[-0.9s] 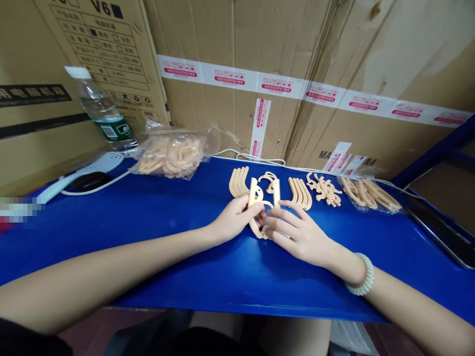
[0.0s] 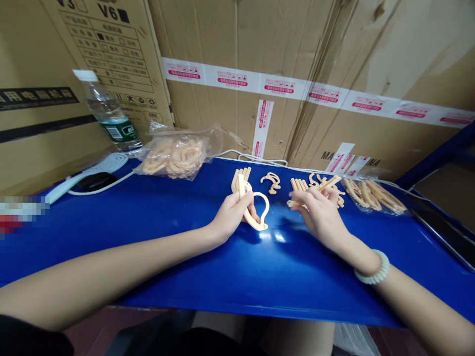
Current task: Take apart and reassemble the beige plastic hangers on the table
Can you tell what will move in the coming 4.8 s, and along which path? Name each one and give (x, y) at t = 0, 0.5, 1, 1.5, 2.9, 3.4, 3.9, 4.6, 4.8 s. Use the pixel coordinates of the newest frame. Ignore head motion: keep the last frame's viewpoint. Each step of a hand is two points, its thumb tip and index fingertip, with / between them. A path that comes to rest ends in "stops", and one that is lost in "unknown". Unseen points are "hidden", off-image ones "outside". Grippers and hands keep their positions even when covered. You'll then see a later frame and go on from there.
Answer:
beige curved hanger arm: (315, 191) (293, 189) (296, 193) stops
beige curved hanger arm: (245, 206) (245, 207) (248, 206) (262, 200) (263, 221) (255, 216) (239, 213) (247, 213) (248, 212)
beige hanger hook: (265, 202) (266, 203) (268, 203) (273, 233) (253, 246) (255, 237) (255, 220) (263, 204) (269, 200)
small beige hanger clip: hidden hidden hidden hidden (283, 222) (299, 200) (317, 184) hidden hidden
left hand: (257, 190)/(250, 204) (258, 192)/(253, 206) (259, 202)/(257, 203) (265, 205)/(272, 204) (269, 223)/(253, 232) (262, 210)/(260, 224) (253, 195)/(257, 201) (253, 192)/(253, 196) (253, 192)/(254, 194)
right hand: (297, 201)/(291, 203) (291, 203)/(284, 203) (288, 210)/(278, 197) (285, 222)/(275, 195) (276, 224)/(287, 241) (302, 198)/(301, 211) (331, 187)/(317, 186) (274, 236)/(263, 222) (272, 233)/(263, 225)

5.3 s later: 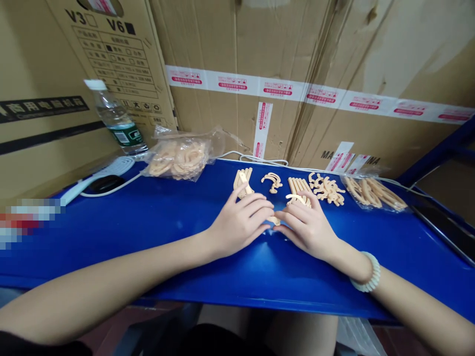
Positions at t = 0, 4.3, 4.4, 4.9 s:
beige curved hanger arm: (250, 198) (236, 178) stops
beige hanger hook: (275, 220) (276, 179) stops
left hand: (267, 221)/(275, 215) (227, 199)/(233, 197) (229, 198)/(234, 195) (255, 219)/(259, 192)
right hand: (276, 224)/(273, 220) (405, 281)/(385, 276) (340, 233)/(322, 211) (287, 221)/(285, 191)

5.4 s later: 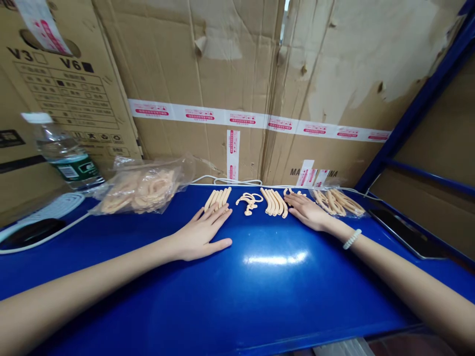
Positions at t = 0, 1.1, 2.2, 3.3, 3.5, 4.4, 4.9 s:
beige curved hanger arm: (210, 200) (210, 200) (219, 197) (228, 214) (236, 199) (235, 200) (216, 224)
beige hanger hook: (250, 198) hidden (255, 174) (248, 203) (254, 200) (259, 208) (250, 205)
left hand: (230, 240)/(234, 210) (237, 230)/(234, 204) (212, 212)/(218, 207) (226, 217)/(236, 219) (232, 222)/(240, 222) (239, 221)/(236, 215) (236, 225)/(234, 224)
right hand: (289, 209)/(282, 198) (235, 198)/(235, 185) (256, 177)/(255, 178) (245, 217)/(252, 208) (246, 217)/(259, 210) (244, 219)/(246, 218) (241, 218)/(242, 220)

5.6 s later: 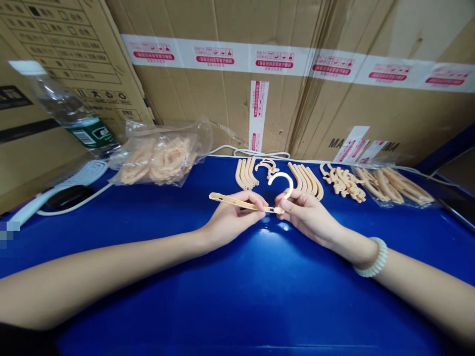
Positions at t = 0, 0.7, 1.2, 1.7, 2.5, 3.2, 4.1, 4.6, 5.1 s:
beige curved hanger arm: (296, 176) (296, 176) (296, 176) (296, 176) (296, 176) (296, 176) (296, 176) (298, 174) (311, 174)
beige curved hanger arm: (238, 203) (240, 204) (242, 198) (244, 195) (244, 195) (247, 196) (247, 190) (237, 186) (238, 186)
beige hanger hook: (289, 184) (289, 188) (291, 191) (293, 192) (291, 196) (288, 199) (283, 197) (272, 181) (266, 182)
left hand: (265, 212)/(261, 212) (266, 214)/(262, 214) (270, 218)/(263, 214) (272, 219)/(263, 214) (269, 219)/(261, 215) (270, 223)/(262, 219) (275, 222)/(267, 215) (269, 212)/(266, 202) (268, 211)/(264, 205)
right hand: (279, 203)/(278, 201) (273, 208)/(277, 207) (271, 209)/(280, 209) (270, 209)/(281, 210) (268, 213)/(280, 213) (268, 217)/(279, 216) (268, 213)/(275, 214) (299, 191)/(295, 189) (316, 165)/(311, 168)

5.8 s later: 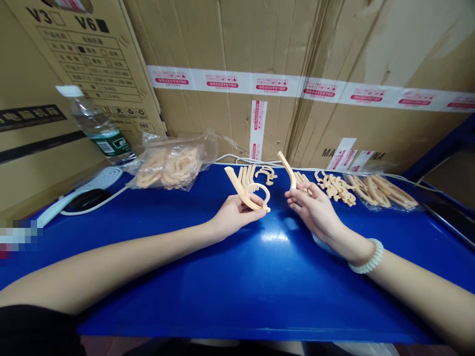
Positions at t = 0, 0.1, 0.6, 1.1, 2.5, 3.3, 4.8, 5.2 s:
beige curved hanger arm: (289, 172) (289, 170) (292, 192) (295, 201) (296, 199) (290, 213) (292, 200) (291, 198)
beige curved hanger arm: (240, 191) (240, 192) (244, 195) (251, 191) (236, 184) (254, 214) (256, 196) (254, 195)
beige hanger hook: (266, 192) (266, 193) (269, 195) (271, 197) (266, 181) (274, 196) (277, 183) (279, 183)
left hand: (267, 213)/(263, 209) (268, 214)/(263, 209) (268, 217)/(260, 206) (271, 220)/(263, 208) (253, 190)/(255, 190) (244, 215)/(235, 212) (238, 194)/(239, 196) (238, 194)/(239, 193)
right hand: (291, 189)/(295, 186) (287, 194)/(291, 185) (272, 215)/(273, 211) (272, 219)/(273, 214) (298, 207)/(293, 200) (303, 213)/(300, 214) (315, 199)/(315, 201) (313, 197)/(311, 196)

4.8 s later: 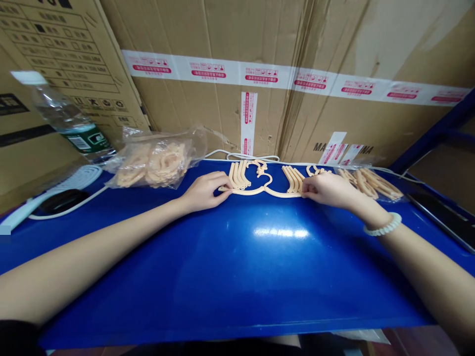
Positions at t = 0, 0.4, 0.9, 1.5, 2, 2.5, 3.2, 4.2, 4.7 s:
beige curved hanger arm: (231, 174) (231, 174) (231, 174) (231, 174) (230, 173) (227, 170) (235, 164) (230, 165) (231, 194)
beige hanger hook: hidden hidden hidden (258, 164) (258, 164) (258, 164) (258, 164) (260, 159) (263, 185)
left hand: (230, 190)/(230, 192) (229, 190)/(231, 189) (229, 189)/(232, 189) (224, 177)/(233, 180) (224, 178)/(234, 179) (226, 181)/(232, 183) (238, 184)/(244, 190) (246, 187)/(242, 168) (258, 206)/(249, 203)
right hand: (308, 193)/(307, 195) (305, 191)/(304, 190) (314, 191)/(308, 191) (304, 179)/(304, 182) (277, 208)/(286, 214) (277, 208)/(285, 214) (281, 197)/(283, 200) (267, 157)/(265, 158) (272, 185)/(269, 184)

